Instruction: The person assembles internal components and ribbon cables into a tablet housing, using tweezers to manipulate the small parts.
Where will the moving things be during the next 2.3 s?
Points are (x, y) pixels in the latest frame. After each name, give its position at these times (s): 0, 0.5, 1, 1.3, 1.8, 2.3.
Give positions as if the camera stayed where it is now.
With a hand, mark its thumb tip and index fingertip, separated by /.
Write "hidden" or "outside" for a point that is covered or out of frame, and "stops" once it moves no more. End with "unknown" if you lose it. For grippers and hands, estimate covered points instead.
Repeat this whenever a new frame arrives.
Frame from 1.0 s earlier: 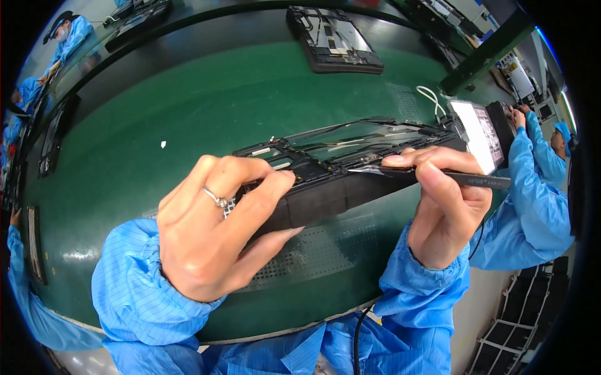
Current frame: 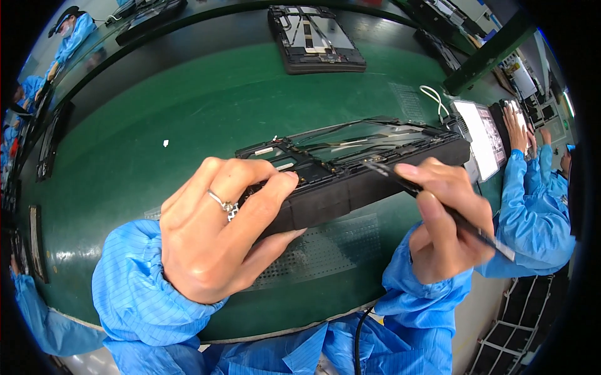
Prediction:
black tablet housing with ribbon cables: (346, 175) (122, 119) (130, 122) stops
black tweezers: (439, 208) (442, 192) (315, 183) (291, 184) (292, 187) (295, 171)
left hand: (272, 227)/(287, 177) (135, 153)/(124, 116) (198, 84)/(180, 52) (220, 229)/(236, 189) (226, 247)/(241, 211) (232, 244)/(245, 208)
right hand: (428, 207)/(433, 186) (455, 203)/(451, 178) (307, 188)/(307, 174) (280, 187)/(281, 181) (281, 190)/(280, 182) (297, 165)/(292, 163)

